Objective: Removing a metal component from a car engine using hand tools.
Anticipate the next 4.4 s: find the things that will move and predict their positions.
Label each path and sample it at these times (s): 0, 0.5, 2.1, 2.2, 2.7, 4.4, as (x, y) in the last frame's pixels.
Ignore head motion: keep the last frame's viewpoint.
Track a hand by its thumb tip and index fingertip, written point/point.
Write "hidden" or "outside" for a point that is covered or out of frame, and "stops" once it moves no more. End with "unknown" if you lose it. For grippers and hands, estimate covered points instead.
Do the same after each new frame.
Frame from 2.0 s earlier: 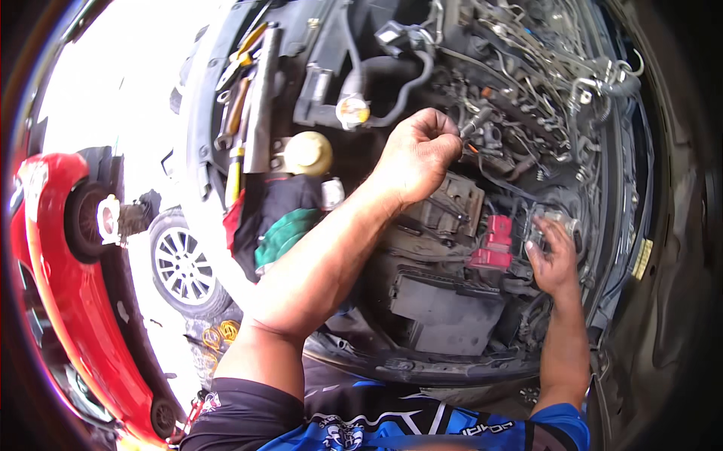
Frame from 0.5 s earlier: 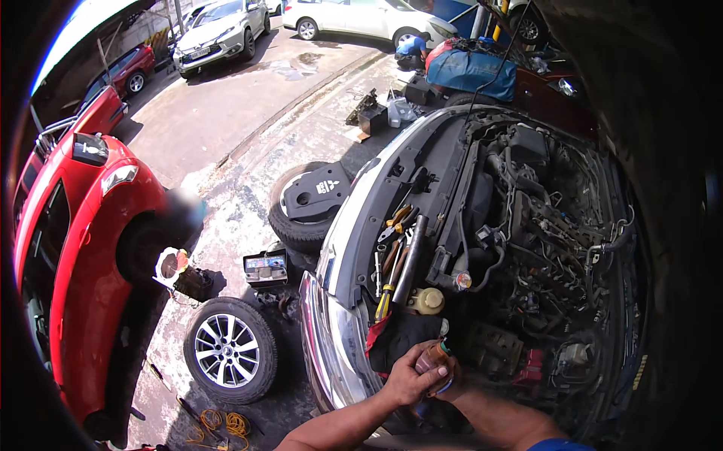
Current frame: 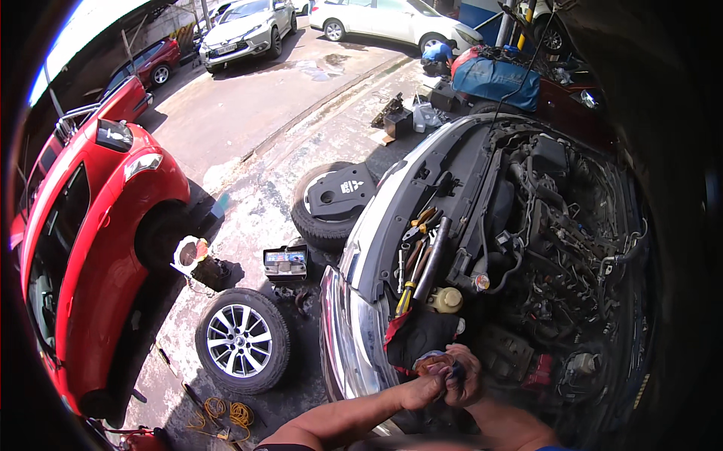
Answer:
red and black rag: (420, 333) (420, 333) (553, 339) (555, 326) (528, 343) (520, 334)
green, white and navy rag: (441, 368) (420, 370) (432, 347) (440, 342) (428, 334) (428, 334)
left hand: (439, 395)/(453, 366) (422, 360)/(429, 341) (433, 354)/(436, 339) (453, 352)/(459, 335) (519, 346)/(519, 331) (514, 333)/(516, 327)
right hand: (446, 375)/(443, 356) (417, 404)/(427, 369) (569, 332)/(561, 330) (568, 322)/(565, 320) (530, 342)/(528, 344) (527, 333)/(525, 334)

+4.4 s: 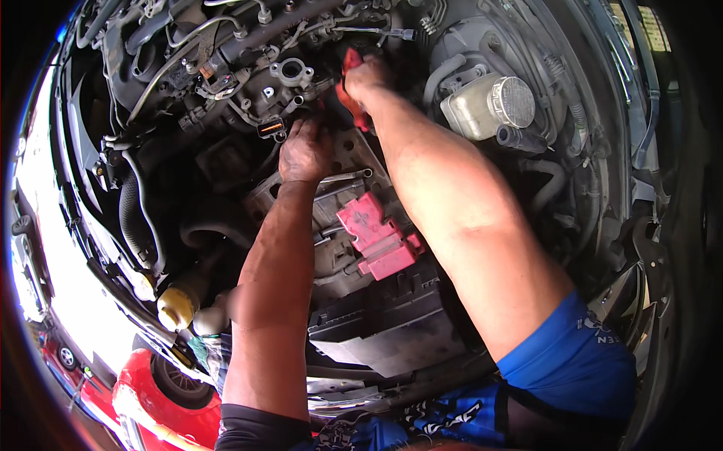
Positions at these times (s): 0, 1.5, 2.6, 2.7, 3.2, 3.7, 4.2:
red and black rag: (349, 96) (365, 186) stops
left hand: (324, 128)/(321, 115) (367, 132)/(358, 107) (357, 143)/(353, 113) (358, 141)/(356, 112) (358, 139)/(353, 113) (360, 139)/(354, 112) (366, 143)/(358, 98)
right hand: (355, 90)/(358, 88) (368, 87)/(377, 52) (351, 91)/(349, 66) (359, 94)/(354, 68) (361, 84)/(353, 63) (360, 85)/(351, 65) (366, 98)/(347, 65)

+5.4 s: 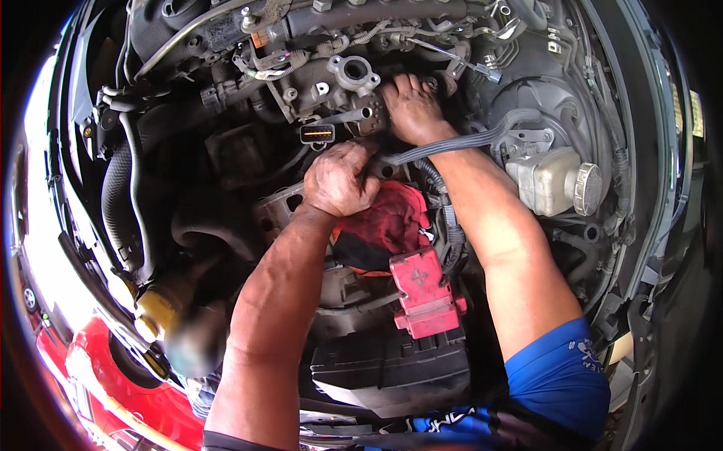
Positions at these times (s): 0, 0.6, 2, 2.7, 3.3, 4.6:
red and black rag: (382, 225) (382, 225) (382, 225) (382, 225) (382, 225) (361, 187)
left hand: (365, 174)/(370, 145) (355, 174)/(359, 144) (353, 162)/(361, 139) (362, 165)/(367, 142) (359, 165)/(365, 141) (323, 196)/(320, 170)
right hand: (396, 113)/(387, 89) (355, 120)/(366, 81) (405, 107)/(418, 111) (374, 74)/(389, 76) (383, 63)/(394, 76) (392, 168)/(392, 169)

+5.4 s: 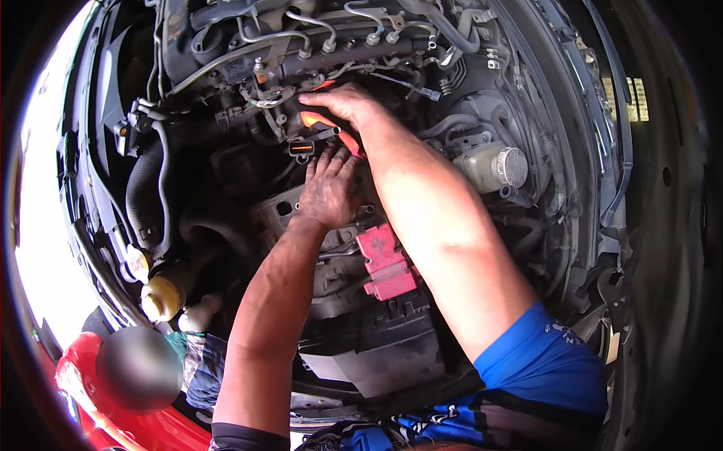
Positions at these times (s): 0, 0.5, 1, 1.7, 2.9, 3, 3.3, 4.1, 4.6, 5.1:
red and black rag: (331, 120) (311, 126) (325, 111) (319, 113) (314, 109) (314, 109) (318, 108) (348, 167) (333, 233) (333, 233)
left hand: (359, 192)/(353, 155) (342, 193)/(339, 167) (360, 170)/(339, 126) (358, 172)/(336, 125) (404, 92)/(398, 89) (402, 91)/(395, 88) (403, 95)/(396, 92) (272, 177)/(269, 166) (284, 164)/(268, 151) (287, 140)/(285, 144)
right hand: (300, 101)/(313, 100) (293, 115)/(304, 113) (313, 105)/(320, 110) (307, 111)/(320, 113) (322, 104)/(327, 99) (322, 102)/(327, 98) (331, 90)/(335, 89) (318, 137)/(343, 135) (377, 180)/(384, 175) (381, 87)/(383, 84)

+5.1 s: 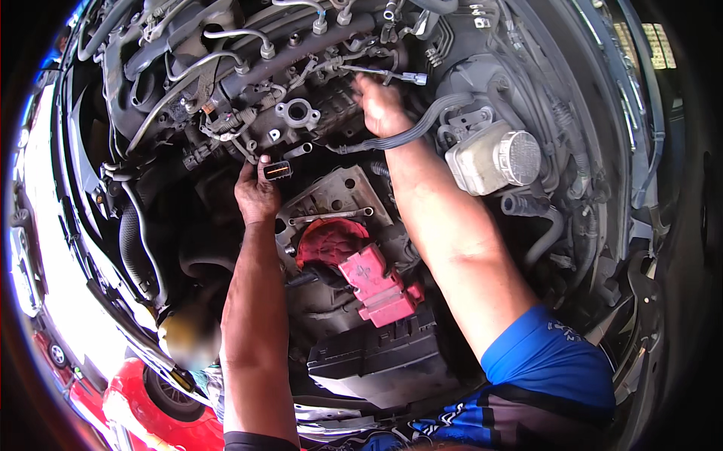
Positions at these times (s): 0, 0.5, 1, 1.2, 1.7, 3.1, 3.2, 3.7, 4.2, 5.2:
metal engine component with round flanged port: (297, 115) (292, 117) (303, 111) (298, 114) (279, 112) (305, 99) stops
right hand: (359, 72)/(362, 68) (362, 66)/(385, 57) (348, 63)/(348, 61) (351, 55)/(343, 54) (332, 74)/(337, 68) (310, 118)/(302, 95) (305, 122)/(299, 98) stops

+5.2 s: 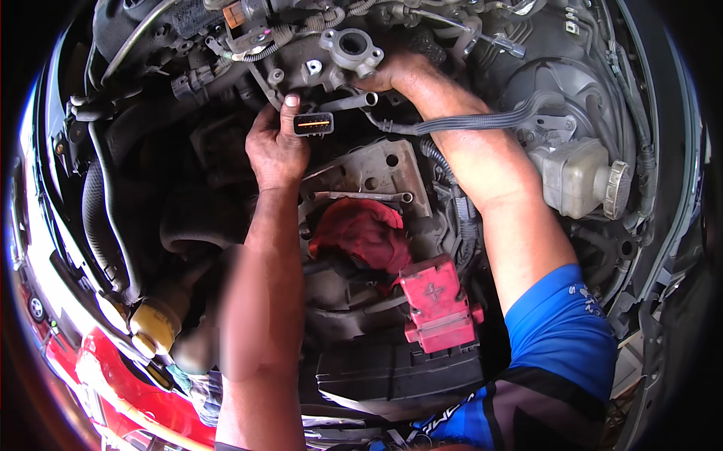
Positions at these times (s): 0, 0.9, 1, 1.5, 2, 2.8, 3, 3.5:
right hand: (341, 81)/(336, 53) (349, 75)/(346, 47) (352, 72)/(353, 46) (355, 70)/(350, 48) unknown

